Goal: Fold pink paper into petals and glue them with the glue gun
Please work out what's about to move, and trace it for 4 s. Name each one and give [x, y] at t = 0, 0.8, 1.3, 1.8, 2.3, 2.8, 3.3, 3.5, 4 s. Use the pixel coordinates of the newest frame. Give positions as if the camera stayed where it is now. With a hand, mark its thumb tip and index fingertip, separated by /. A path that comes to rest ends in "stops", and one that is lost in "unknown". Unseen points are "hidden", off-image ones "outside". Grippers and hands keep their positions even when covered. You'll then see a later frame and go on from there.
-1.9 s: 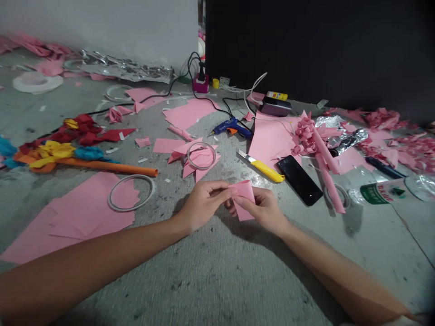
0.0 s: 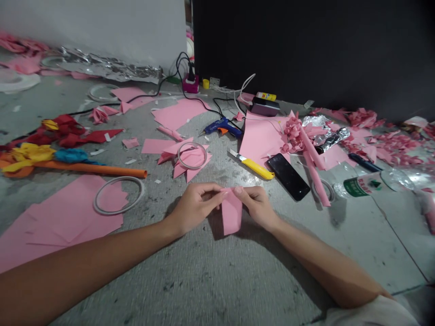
small pink paper piece: [232, 211] [230, 204] [228, 199] [228, 196] [226, 194] [223, 187] [221, 183] [222, 180] [241, 192]
left hand: [229, 194]/[229, 199] [225, 187]/[224, 196] [222, 184]/[221, 190] [220, 182]/[219, 190] [217, 180]/[215, 190] [212, 175]/[211, 186] [207, 172]/[210, 181] [208, 171]/[210, 184] [225, 207]/[238, 201]
right hand: [234, 188]/[238, 209] [230, 192]/[239, 211] [229, 191]/[245, 207] [228, 193]/[244, 208] [229, 190]/[235, 213] [230, 192]/[226, 212] [232, 190]/[238, 212] [235, 184]/[239, 204] [254, 171]/[244, 172]

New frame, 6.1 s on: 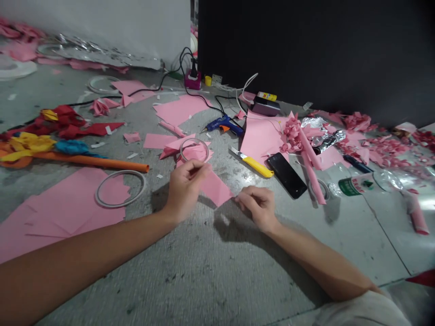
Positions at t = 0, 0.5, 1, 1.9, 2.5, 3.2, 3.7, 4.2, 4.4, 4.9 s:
small pink paper piece: [215, 187] [227, 193] [228, 201] [231, 178] [226, 185] [228, 186] [227, 185] [230, 186] [227, 185] [228, 193]
left hand: [209, 166]/[208, 174] [227, 178]/[226, 181] [233, 188]/[230, 193] [226, 182]/[228, 184] [230, 186]/[229, 194] [231, 191]/[231, 196] [230, 187]/[228, 190] [227, 193]/[231, 190] [221, 191]/[225, 185] [211, 193]/[225, 188]
right hand: [236, 193]/[237, 208] [234, 188]/[233, 198] [231, 190]/[229, 198] [239, 181]/[238, 194] [232, 187]/[227, 177] [228, 197]/[223, 178] [227, 194]/[223, 179] [237, 180]/[232, 179] [235, 184]/[234, 166] [236, 188]/[233, 184]

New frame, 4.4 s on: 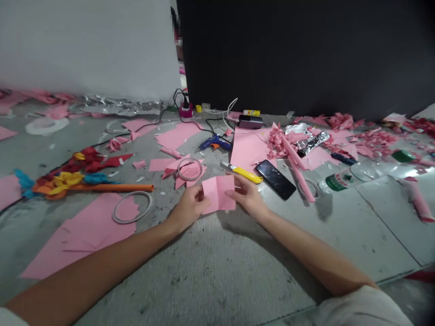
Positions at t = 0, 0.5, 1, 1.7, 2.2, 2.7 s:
small pink paper piece: [219, 194] [221, 201] [212, 199] [211, 202] [213, 207] [213, 208]
yellow utility knife: [244, 173] [244, 173] [241, 172] [244, 202] [241, 205] [246, 207]
left hand: [214, 200]/[217, 194] [206, 202]/[216, 196] [208, 206]/[210, 207] [209, 213]/[214, 197] [211, 219]/[219, 202] [210, 219]/[219, 204]
right hand: [225, 192]/[224, 177] [229, 196]/[226, 193] [241, 177]/[241, 172] [247, 201]/[231, 195] [246, 203]/[231, 198] [250, 204]/[238, 201]

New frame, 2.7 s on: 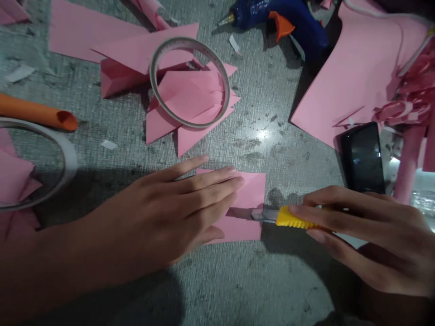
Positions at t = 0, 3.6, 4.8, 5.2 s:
small pink paper piece: [232, 206] [236, 208] [243, 207] [238, 206]
yellow utility knife: [296, 217] [367, 219] [355, 213] [308, 224]
left hand: [222, 229]/[249, 208] [211, 214]/[238, 199] [222, 221]/[236, 190] [215, 222]/[244, 196]
right hand: [319, 228]/[293, 213] [385, 229]/[361, 209] [350, 222]/[366, 205] [319, 236]/[299, 218]

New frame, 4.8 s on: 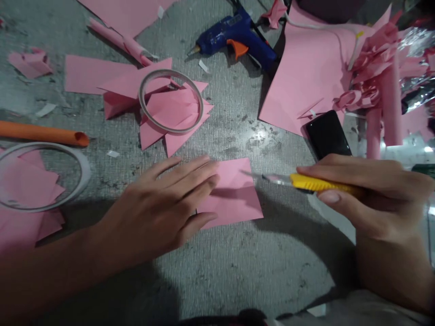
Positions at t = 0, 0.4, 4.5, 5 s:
yellow utility knife: [313, 183] [281, 200] [305, 196] [307, 192]
right hand: [307, 190]/[304, 171] [287, 206]/[269, 193] [318, 198]/[292, 182] [309, 197]/[287, 183]

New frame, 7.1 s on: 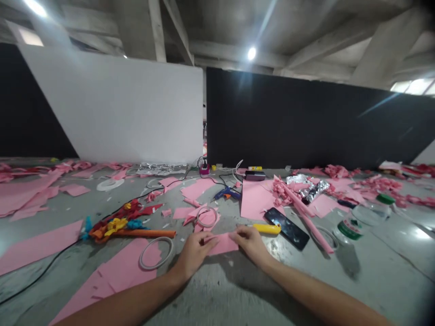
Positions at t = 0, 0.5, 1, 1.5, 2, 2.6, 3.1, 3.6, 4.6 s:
small pink paper piece: [223, 244] [222, 245] [222, 247] [221, 245] [221, 242] [216, 230] [212, 230] [213, 228] [225, 248]
pink paper strip: hidden hidden hidden hidden hidden [234, 220] [235, 229] [238, 231] [238, 231]
left hand: [221, 238]/[217, 246] [221, 239]/[217, 247] [221, 240]/[214, 251] [220, 241]/[218, 245] [217, 237]/[214, 243] [207, 225]/[208, 229] [203, 223]/[204, 229] [206, 225]/[204, 225] [223, 246]/[219, 246]
right hand: [228, 234]/[233, 244] [227, 235]/[229, 243] [227, 237]/[229, 246] [226, 238]/[227, 243] [228, 236]/[227, 239] [244, 228]/[236, 223] [226, 254]/[230, 241] [235, 245]/[234, 249] [226, 250]/[224, 247]

